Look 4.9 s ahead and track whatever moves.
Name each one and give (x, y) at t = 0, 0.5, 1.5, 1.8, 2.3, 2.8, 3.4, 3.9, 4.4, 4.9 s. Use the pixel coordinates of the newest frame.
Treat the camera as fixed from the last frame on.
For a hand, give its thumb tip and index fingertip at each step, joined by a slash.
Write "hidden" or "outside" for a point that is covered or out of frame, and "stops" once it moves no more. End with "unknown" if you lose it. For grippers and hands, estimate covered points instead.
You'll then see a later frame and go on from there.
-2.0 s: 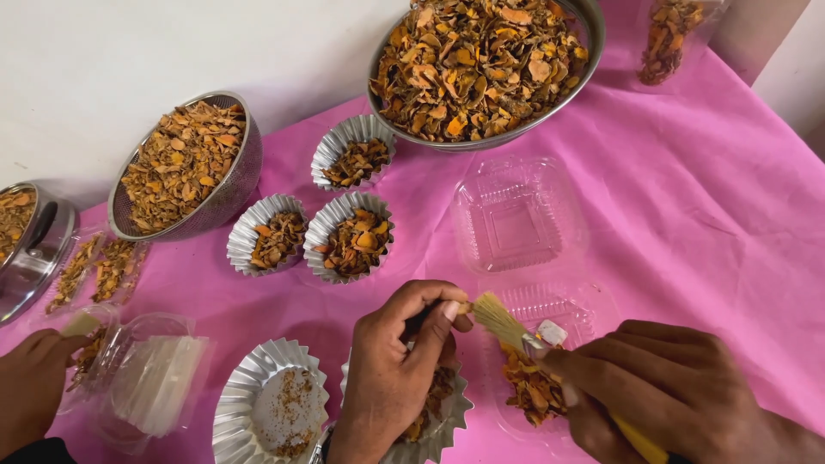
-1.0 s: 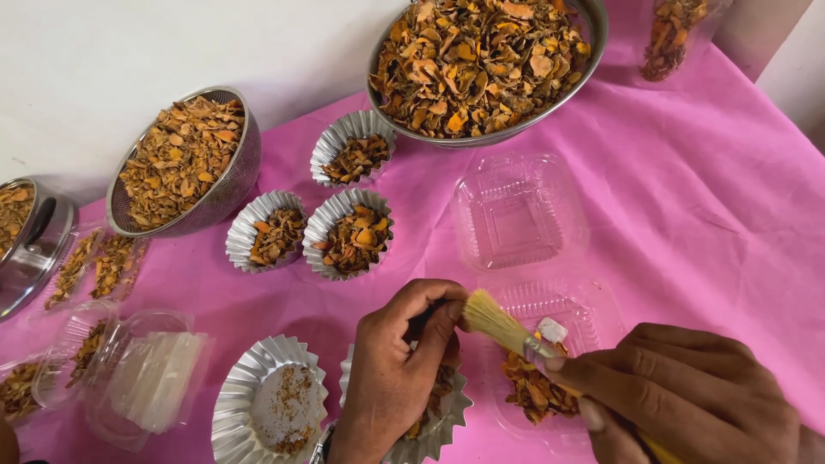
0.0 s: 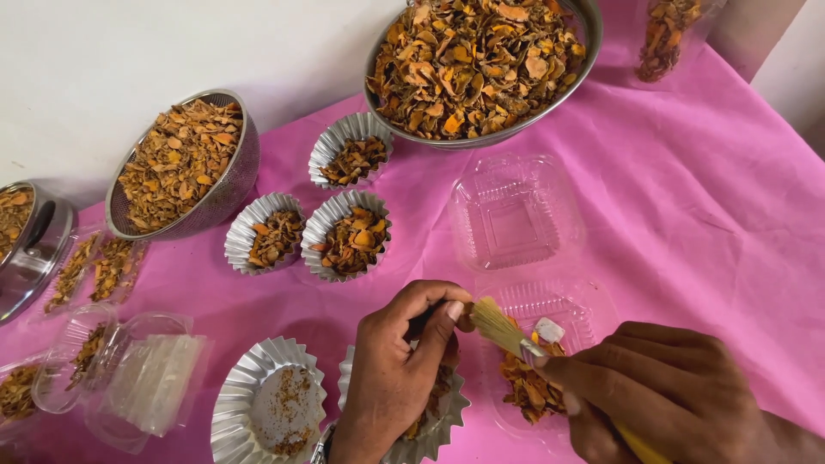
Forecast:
right hand: (572, 380)/(549, 366) (578, 386)/(552, 356) (579, 393)/(556, 367) (582, 383)/(554, 369) (568, 386)/(546, 356) (574, 378)/(548, 364) (570, 385)/(544, 366) (582, 376)/(557, 362) (567, 383)/(549, 362) (589, 388)/(561, 361)

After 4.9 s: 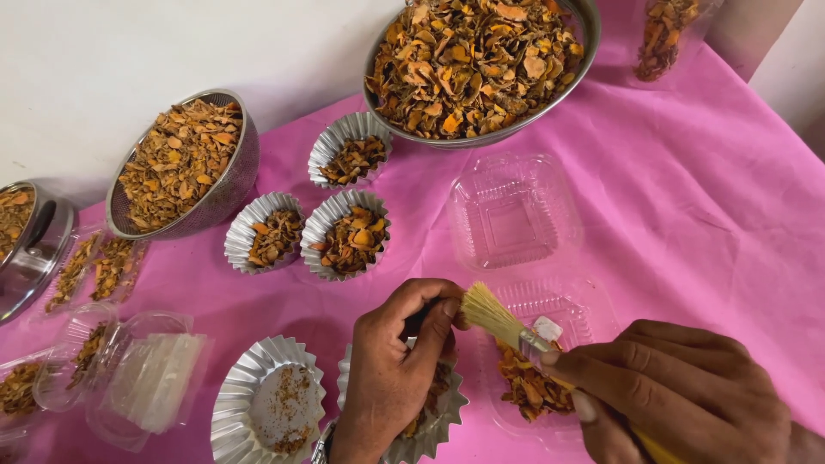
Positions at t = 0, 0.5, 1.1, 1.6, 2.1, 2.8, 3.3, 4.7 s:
left hand: (453, 306)/(466, 301) (454, 307)/(464, 298) (455, 305)/(467, 300) (452, 309)/(465, 301) (457, 308)/(469, 300) (452, 306)/(463, 296) (455, 307)/(467, 301) (456, 302)/(456, 318)
right hand: (583, 384)/(556, 357) (566, 387)/(544, 361) (581, 374)/(557, 360) (583, 388)/(559, 362) (566, 381)/(540, 362) (566, 391)/(544, 365) (570, 380)/(548, 362) (570, 412)/(555, 377)

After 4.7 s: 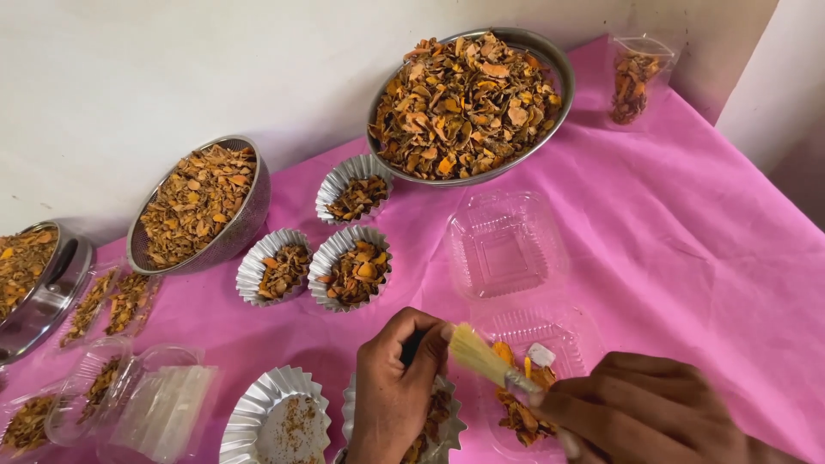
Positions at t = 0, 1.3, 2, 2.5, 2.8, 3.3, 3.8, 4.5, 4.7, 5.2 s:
yellow-handled paintbrush: (548, 402) (556, 399) outside (465, 459) outside outside outside (548, 382) (537, 402) (519, 429)
dried turmeric slice: (449, 331) hidden (363, 404) (367, 384) (366, 384) (367, 387) (358, 394) hidden hidden hidden
left hand: (453, 329)/(454, 344) (404, 329)/(425, 328) (368, 403)/(374, 385) (364, 394)/(366, 372) (371, 395)/(372, 373) (357, 394)/(358, 376) (362, 394)/(366, 402) (476, 398)/(471, 375) (374, 420)/(380, 406) (363, 423)/(378, 407)
right hand: (552, 425)/(539, 394) (554, 408)/(538, 382) outside/(449, 455) (443, 452)/(419, 430) outside outside outside (527, 361)/(501, 342) (513, 391)/(489, 358) (492, 414)/(469, 396)

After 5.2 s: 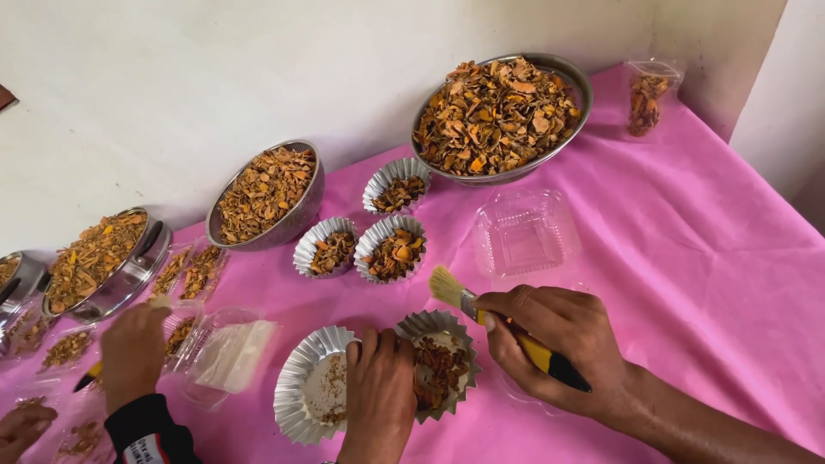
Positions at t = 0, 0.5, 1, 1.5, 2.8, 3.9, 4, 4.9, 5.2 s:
yellow-handled paintbrush: (512, 331) (505, 339) (493, 350) (474, 378) (474, 375) (475, 370) (480, 361) stops
dried turmeric slice: hidden hidden (416, 370) (396, 351) (390, 345) (388, 351) (398, 354) hidden hidden
left hand: (391, 375)/(404, 363) (408, 379)/(419, 364) (413, 367)/(421, 356) (402, 353)/(412, 347) (391, 356)/(405, 343) (380, 354)/(393, 343) (383, 357)/(397, 344) (412, 360)/(415, 355) (406, 366)/(412, 363)
right hand: (493, 321)/(477, 308) (485, 329)/(472, 316) (473, 340)/(462, 329) (458, 375)/(437, 359) (460, 372)/(439, 353) (461, 362)/(451, 355) (464, 354)/(449, 340) stops

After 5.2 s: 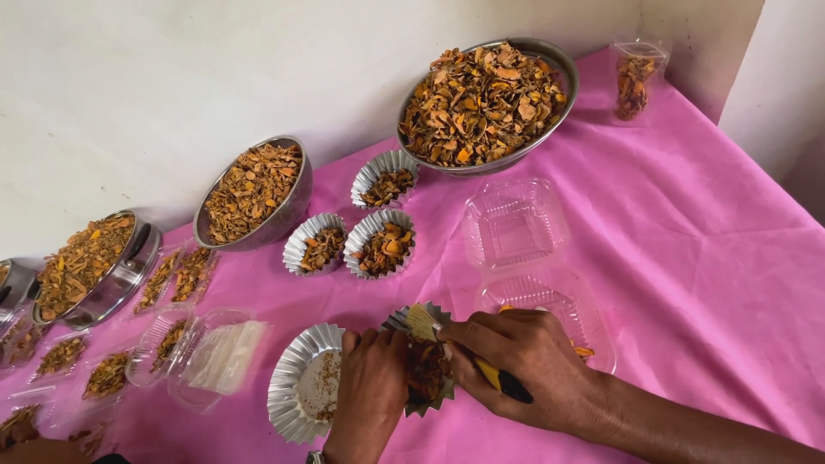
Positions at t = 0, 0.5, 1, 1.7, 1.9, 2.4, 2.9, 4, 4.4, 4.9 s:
yellow-handled paintbrush: (470, 357) (462, 372) (458, 380) (459, 380) (452, 376) (463, 368) (506, 303) (491, 330) (462, 366) (461, 377)
left hand: (399, 361)/(404, 357) (385, 342)/(398, 341) (378, 334)/(388, 333) (378, 336)/(389, 335) (377, 336)/(385, 332) (379, 342)/(389, 342) (504, 337)/(496, 349) (410, 363)/(416, 358) (393, 347)/(399, 352) (382, 338)/(388, 335)
right hand: (453, 350)/(441, 335) (443, 371)/(427, 352) (444, 373)/(430, 362) (445, 372)/(428, 360) (444, 367)/(439, 366) (447, 364)/(424, 348) (488, 296)/(474, 278) (470, 322)/(458, 304) (444, 369)/(432, 348) (447, 366)/(430, 357)

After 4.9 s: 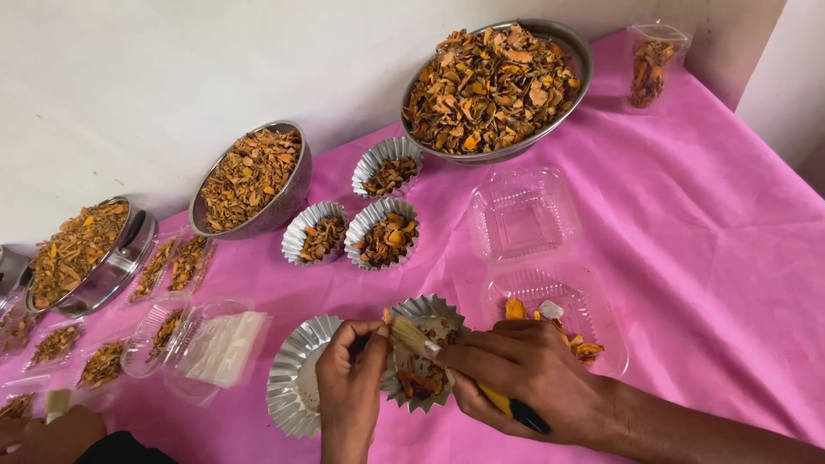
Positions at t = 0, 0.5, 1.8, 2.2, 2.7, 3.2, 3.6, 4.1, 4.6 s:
yellow-handled paintbrush: (469, 379) (462, 370) (461, 375) (462, 382) (472, 377) (525, 307) (528, 321) (508, 337) (506, 344)
dried turmeric slice: (387, 317) (387, 330) (387, 333) (389, 320) (379, 341) hidden hidden hidden hidden
left hand: (384, 333)/(390, 330) (388, 335)/(395, 337) (386, 338)/(394, 339) (385, 335)/(391, 334) (389, 342)/(401, 345) (479, 336)/(489, 333) (458, 331)/(463, 315) (391, 383)/(399, 362) (408, 360)/(405, 361)
right hand: (454, 366)/(436, 357) (445, 363)/(432, 357) (443, 371)/(435, 359) (451, 372)/(437, 370) (458, 371)/(435, 361) (509, 298)/(491, 275) (512, 306)/(495, 292) (488, 328)/(477, 306) (480, 332)/(474, 313)

